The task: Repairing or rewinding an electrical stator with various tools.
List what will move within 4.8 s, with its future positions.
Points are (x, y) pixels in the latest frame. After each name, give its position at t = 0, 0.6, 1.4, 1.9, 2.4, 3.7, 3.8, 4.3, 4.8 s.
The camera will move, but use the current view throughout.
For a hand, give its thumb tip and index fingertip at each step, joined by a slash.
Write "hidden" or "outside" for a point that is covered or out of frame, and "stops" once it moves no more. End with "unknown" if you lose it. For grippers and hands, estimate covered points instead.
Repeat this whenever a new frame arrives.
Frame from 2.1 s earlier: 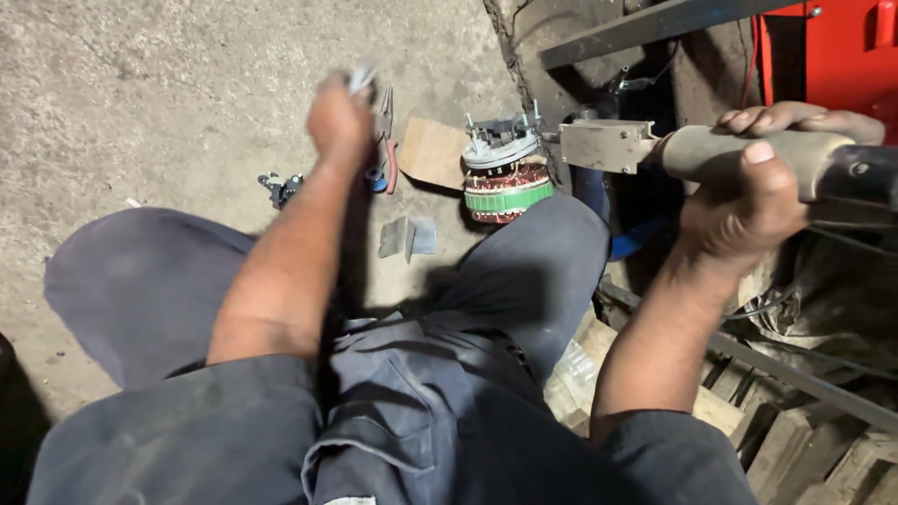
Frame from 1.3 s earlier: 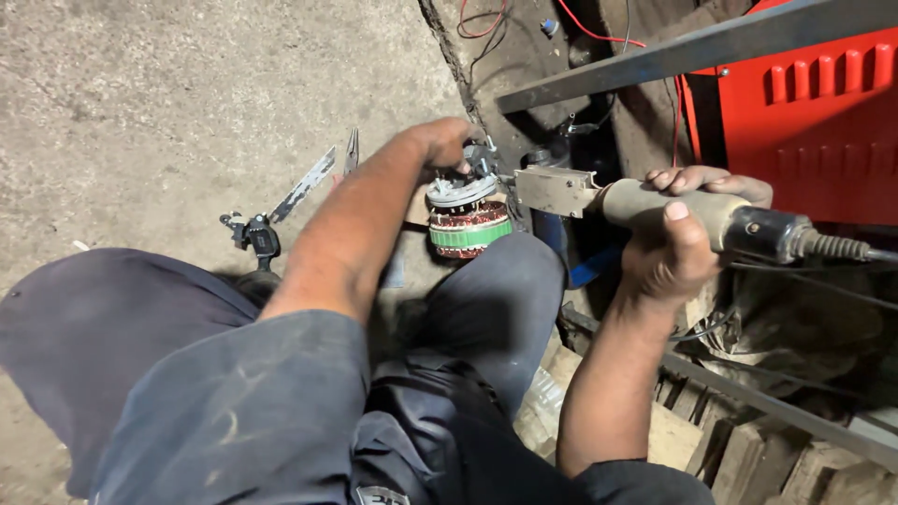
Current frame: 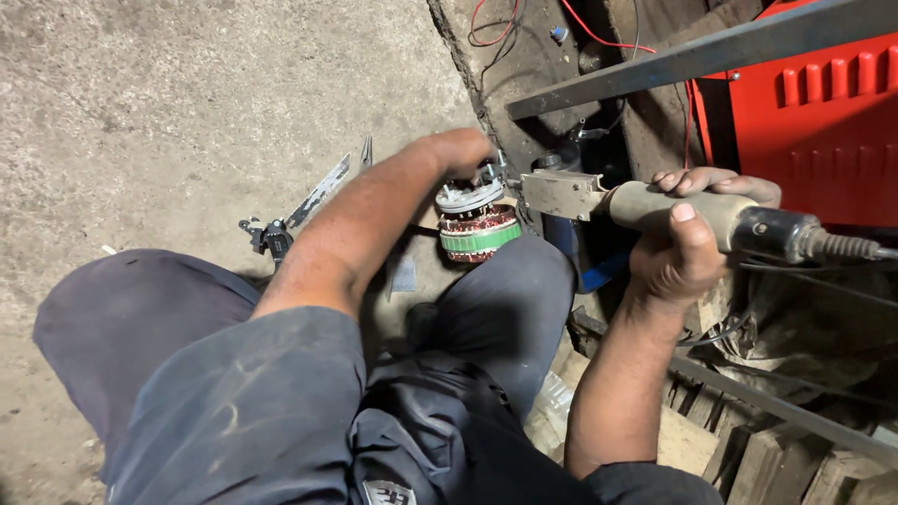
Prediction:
large soldering iron: (631, 203) (633, 203) (631, 202) (635, 204) (633, 205) (627, 196) (624, 193) (620, 181) (656, 207)
green stator with copper windings and rectifier: (476, 217) (476, 217) (476, 217) (476, 217) (476, 217) (486, 209) (491, 206) (504, 203) (536, 202)
gray voltage regulator: (485, 173) (492, 164) (488, 171) (483, 163) (484, 158) (339, 143) stops
left hand: (466, 171)/(494, 164) (477, 177)/(503, 153) (480, 176)/(507, 169) (465, 170)/(487, 139) (466, 166)/(486, 154) (452, 187)/(456, 217) (461, 189)/(468, 213) (482, 199)/(495, 202) (490, 185)/(490, 187)
right hand: (683, 208)/(726, 189) (683, 204)/(727, 188) (688, 203)/(738, 184) (697, 206)/(743, 187) (697, 213)/(742, 192) (677, 204)/(722, 183) (671, 203)/(716, 182) (646, 187)/(692, 167) (682, 219)/(725, 206)

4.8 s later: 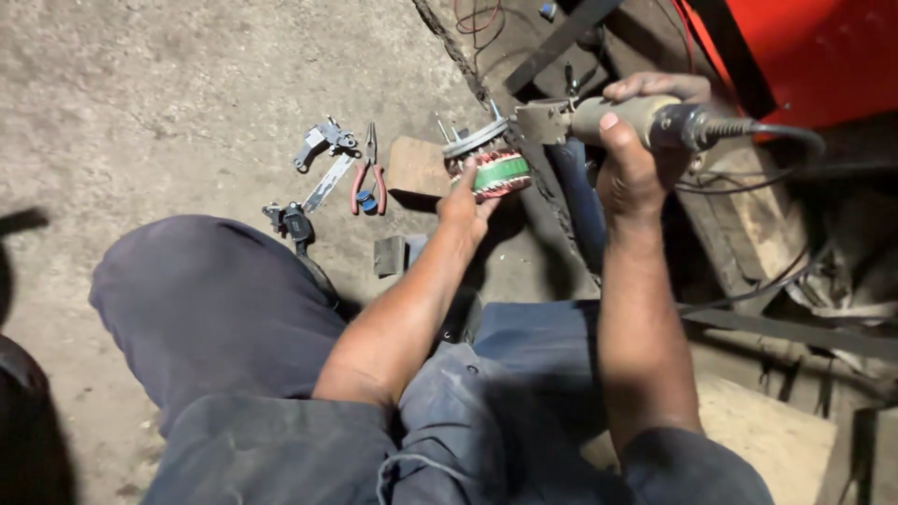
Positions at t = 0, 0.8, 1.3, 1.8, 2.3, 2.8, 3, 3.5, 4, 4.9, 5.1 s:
large soldering iron: (589, 121) (760, 179) (641, 138) (629, 141) (565, 240) (543, 245) (542, 243) (530, 241) (530, 241) (624, 281) (650, 373)
green stator with copper windings and rectifier: (488, 159) (442, 157) (427, 5) outside (442, 36) (487, 28) (474, 16) outside outside (618, 114) (598, 170)
left hand: (468, 160)/(475, 163) (365, 133)/(383, 121) outside outside outside outside outside outside outside (468, 37)/(495, 45) (496, 98)/(513, 109)
right hand: (610, 123)/(658, 93) (851, 185)/(885, 154) (720, 125)/(756, 87) (717, 143)/(724, 129) (624, 269)/(615, 261) (584, 279)/(574, 259) (580, 275)/(567, 253) (563, 279)/(543, 261) (563, 250)/(573, 245) (605, 316)/(621, 296) (626, 409)/(646, 391)

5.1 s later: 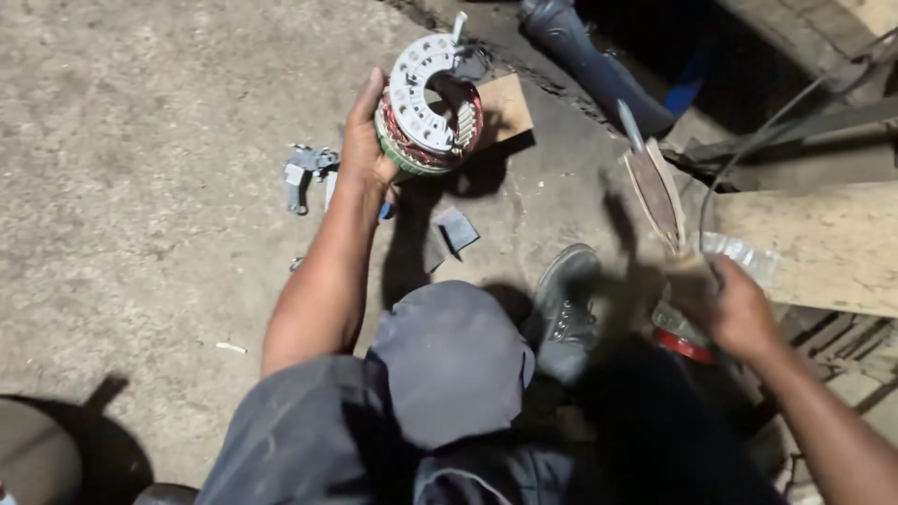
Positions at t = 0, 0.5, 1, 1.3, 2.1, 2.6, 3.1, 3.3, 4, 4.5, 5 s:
large soldering iron: (676, 252) (675, 335) (665, 328) (671, 327) (644, 275) (618, 320) (596, 286) (587, 272) (474, 203) (481, 221) (478, 245)
green stator with copper windings and rectifier: (428, 107) (480, 134) (475, 110) (481, 109) (491, 126) stops
folded gray sandpaper: (450, 234) (450, 234) (450, 234) (450, 234) (450, 234) (450, 234) (509, 300) (416, 260) (442, 251) (279, 198) (383, 137)
left hand: (372, 70)/(399, 69) (452, 74)/(469, 89) (481, 46)/(473, 75) (498, 49)/(480, 75) (353, 212)/(353, 210) (428, 292)/(411, 272) (479, 295)/(474, 274) (411, 274)/(413, 255) (448, 275)/(438, 234) (277, 206)/(281, 190) (363, 126)/(348, 107)
right hand: (669, 298)/(685, 271) (673, 385)/(693, 348) (664, 376)/(679, 341) (669, 373)/(684, 339) (656, 323)/(649, 287) (606, 307)/(588, 271) unknown

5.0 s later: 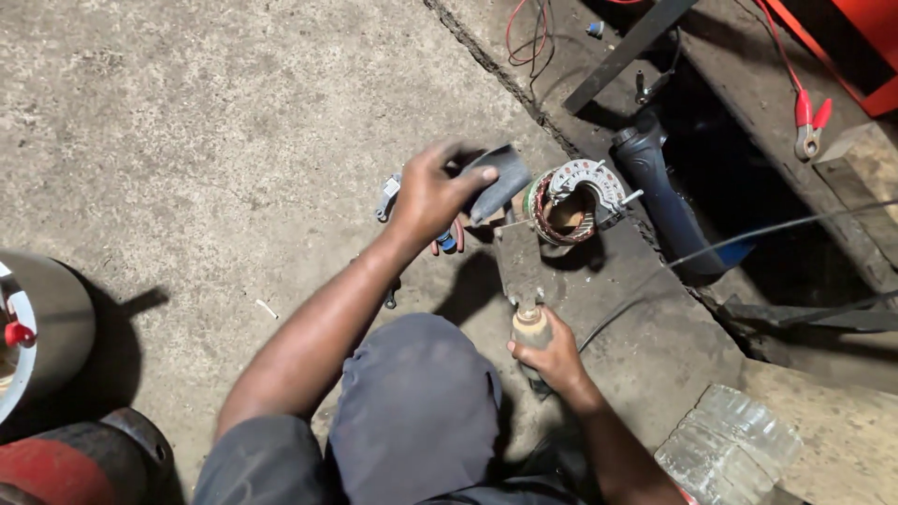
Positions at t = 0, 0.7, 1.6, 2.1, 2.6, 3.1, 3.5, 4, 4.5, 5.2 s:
large soldering iron: (528, 306) (533, 298) (534, 298) (535, 304) (532, 299) (544, 293) (558, 287) (574, 294) (657, 353) (603, 359)
folded gray sandpaper: (495, 181) (503, 158) (520, 140) (480, 114) (471, 174) (528, 163) (489, 195) (439, 256) (440, 278) (427, 268)
left hand: (484, 166)/(478, 145) (498, 133)/(485, 118) (503, 142)/(492, 127) (474, 114)/(460, 101) (475, 182)/(467, 165) (506, 176)/(512, 159) (481, 207)/(494, 190) (437, 258)/(430, 240) (445, 287)/(418, 277) (469, 249)/(449, 237)
right hand: (512, 344)/(520, 321) (517, 343)/(523, 315) (521, 343)/(523, 317) (521, 344)/(523, 317) (518, 340)/(524, 314) (529, 334)/(537, 310) (539, 329)/(548, 306) (555, 332)/(566, 307) (621, 404)/(656, 375) (584, 409)/(611, 377)

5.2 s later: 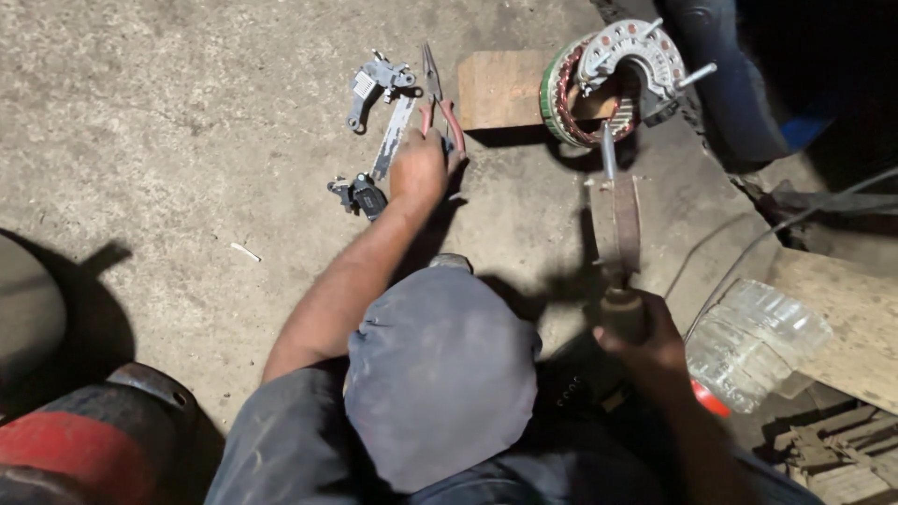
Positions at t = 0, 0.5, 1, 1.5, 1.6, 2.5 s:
large soldering iron: (619, 278) (613, 263) (617, 252) (609, 249) stops
left hand: (459, 158)/(434, 144) (467, 154)/(465, 151) (548, 127)/(543, 117) (552, 114)/(549, 104) (550, 111)/(547, 100) (558, 108)/(556, 103)
right hand: (598, 333)/(627, 296) (596, 322)/(623, 286) (595, 309)/(628, 275) (590, 307)/(629, 274) (588, 308)/(627, 275) (585, 309)/(617, 278)

